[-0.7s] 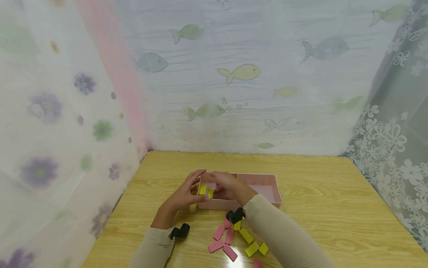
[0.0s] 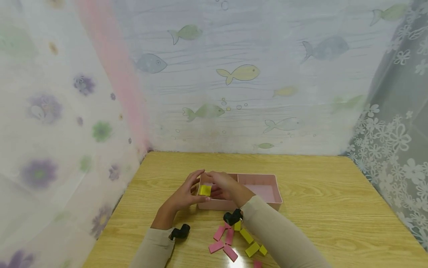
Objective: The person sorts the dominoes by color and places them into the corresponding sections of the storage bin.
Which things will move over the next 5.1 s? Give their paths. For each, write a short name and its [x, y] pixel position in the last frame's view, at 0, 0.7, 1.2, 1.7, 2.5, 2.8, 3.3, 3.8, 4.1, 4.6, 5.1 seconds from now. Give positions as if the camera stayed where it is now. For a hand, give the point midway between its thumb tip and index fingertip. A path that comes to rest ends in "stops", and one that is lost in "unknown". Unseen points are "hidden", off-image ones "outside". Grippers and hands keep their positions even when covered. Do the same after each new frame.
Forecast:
yellow domino: [263, 250] [263, 250] [263, 250] [263, 250] [263, 250] [263, 250] [265, 246] [261, 242] [259, 238] [259, 232] [260, 226]
right hand: [206, 175] [201, 176] [208, 182] [223, 192] [249, 216] [258, 230] [261, 243] [257, 240] [256, 237] [256, 233] [256, 228]

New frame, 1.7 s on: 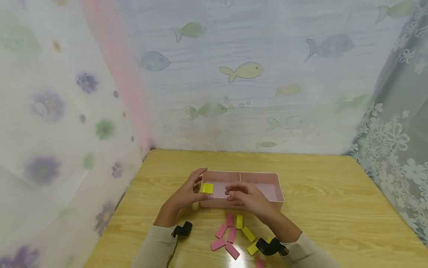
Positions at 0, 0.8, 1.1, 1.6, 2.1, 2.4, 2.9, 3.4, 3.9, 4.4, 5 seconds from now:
yellow domino: [266, 247] [266, 247] [266, 247] [268, 245] [263, 241] [261, 237] [261, 231] [262, 225] [263, 228] [264, 228] [257, 222]
right hand: [225, 191] [251, 214] [260, 228] [263, 241] [259, 238] [258, 235] [258, 231] [258, 226] [259, 231] [259, 230] [253, 220]

